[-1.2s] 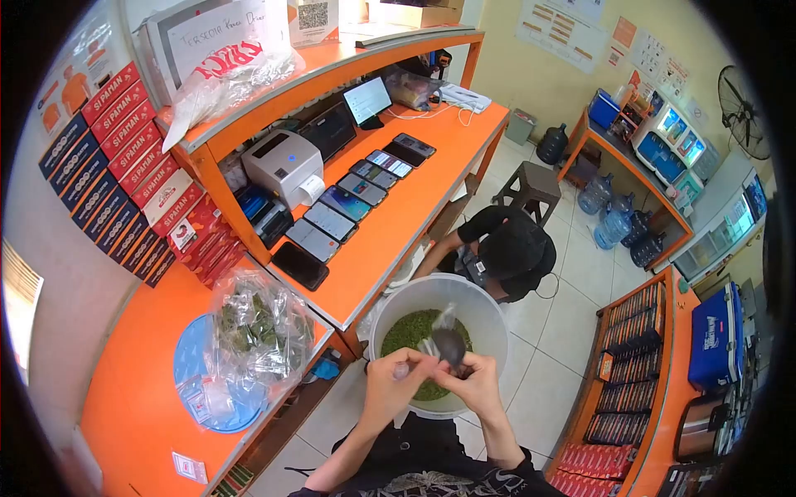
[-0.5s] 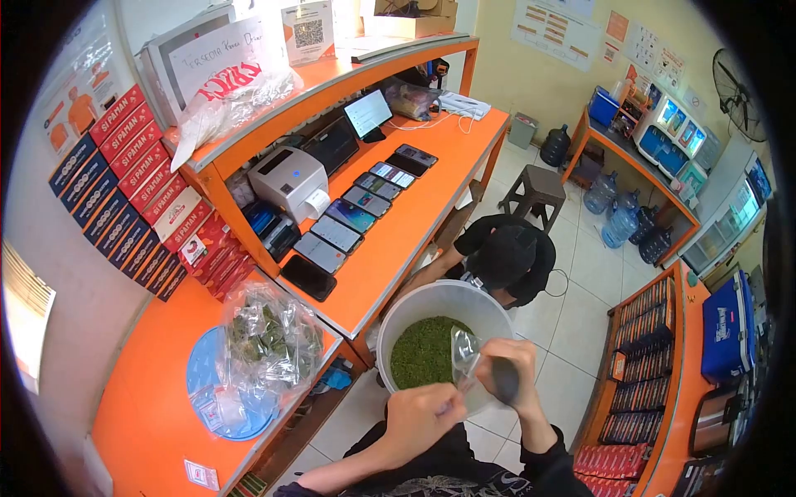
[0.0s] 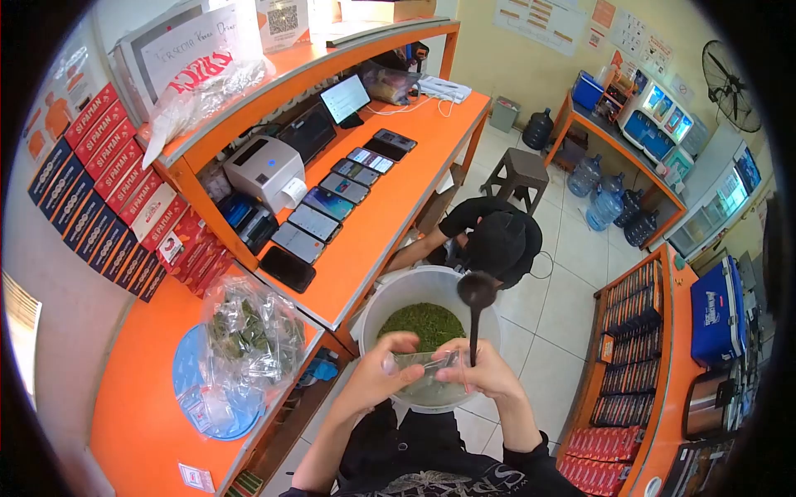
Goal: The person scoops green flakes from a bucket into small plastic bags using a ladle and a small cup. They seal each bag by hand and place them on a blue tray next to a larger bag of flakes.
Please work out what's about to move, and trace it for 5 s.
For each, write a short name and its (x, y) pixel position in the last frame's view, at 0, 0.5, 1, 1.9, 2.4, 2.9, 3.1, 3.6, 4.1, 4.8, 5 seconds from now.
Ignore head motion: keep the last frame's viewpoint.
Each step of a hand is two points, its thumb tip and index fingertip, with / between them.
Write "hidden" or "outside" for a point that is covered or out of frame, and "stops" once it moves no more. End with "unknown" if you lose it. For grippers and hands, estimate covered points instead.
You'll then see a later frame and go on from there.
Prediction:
dark long-handled ladle: (475, 313) (440, 302) (442, 373) (445, 328) (458, 319) (439, 333) (380, 344) (247, 357) (393, 350) (461, 331) (439, 395)
small clear plastic bag: (425, 367) (346, 380) (330, 376) (415, 335) (436, 349) (390, 375) (350, 386) hidden hidden hidden hidden
small clear plastic bag: hidden hidden hidden hidden hidden hidden hidden hidden (379, 355) (428, 354) (432, 362)
bundle of empty zip bags: (391, 365) (338, 392) (330, 398) (405, 341) (425, 356) (354, 387) (321, 400) (262, 412) (365, 361) (409, 378) (409, 377)
left hand: (422, 375)/(417, 348) (378, 393)/(356, 353) (332, 371)/(318, 345) (432, 341)/(419, 309) (453, 356)/(433, 324) (371, 369)/(372, 373) (336, 382)/(337, 385) (240, 405)/(237, 390) (390, 356)/(375, 343) (432, 373)/(430, 369) (449, 397)/(445, 384)
right hand: (442, 375)/(439, 353) (447, 344)/(444, 330) (460, 368)/(448, 369) (492, 345)/(469, 330) (444, 363)/(459, 342) (402, 367)/(405, 367) (357, 381)/(359, 380) (265, 382)/(264, 357) (397, 374)/(396, 371) (439, 378)/(438, 374) (452, 391)/(452, 385)

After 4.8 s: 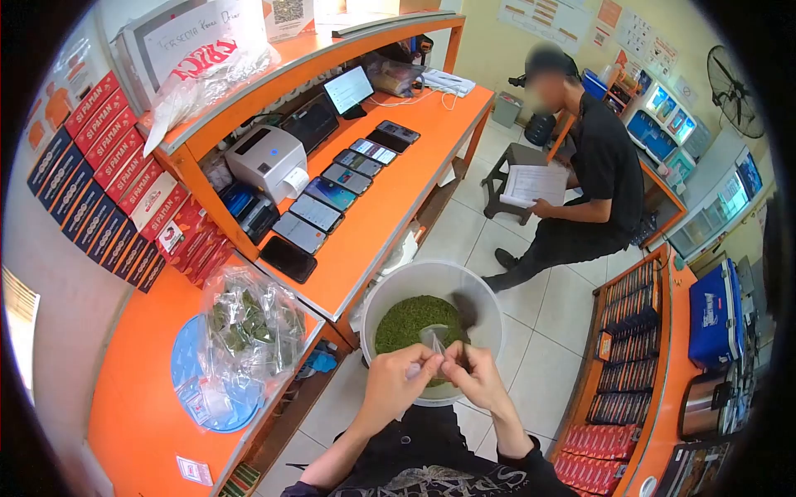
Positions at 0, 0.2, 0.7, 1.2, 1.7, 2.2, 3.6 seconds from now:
dark long-handled ladle: (465, 323) (443, 388) (456, 304) (455, 323) (445, 372) (474, 332) (448, 314)
small clear plastic bag: (433, 345) (437, 354) (449, 344) (439, 361) (350, 373) (400, 343) (393, 352)
bundle of empty zip bags: (413, 370) (413, 369) (413, 366) (374, 379) (341, 389) hidden (355, 361)
left hand: (436, 365)/(434, 361) (454, 389)/(450, 376) (438, 362)/(424, 348) (446, 380)/(439, 331) (330, 353)/(336, 339) (408, 352)/(396, 322) (377, 345)/(375, 349)
right hand: (443, 370)/(442, 367) (457, 383)/(456, 378) (459, 350)/(464, 324) (464, 353)/(465, 314) (460, 365)/(451, 368) (505, 326)/(491, 325) (410, 341)/(405, 340)

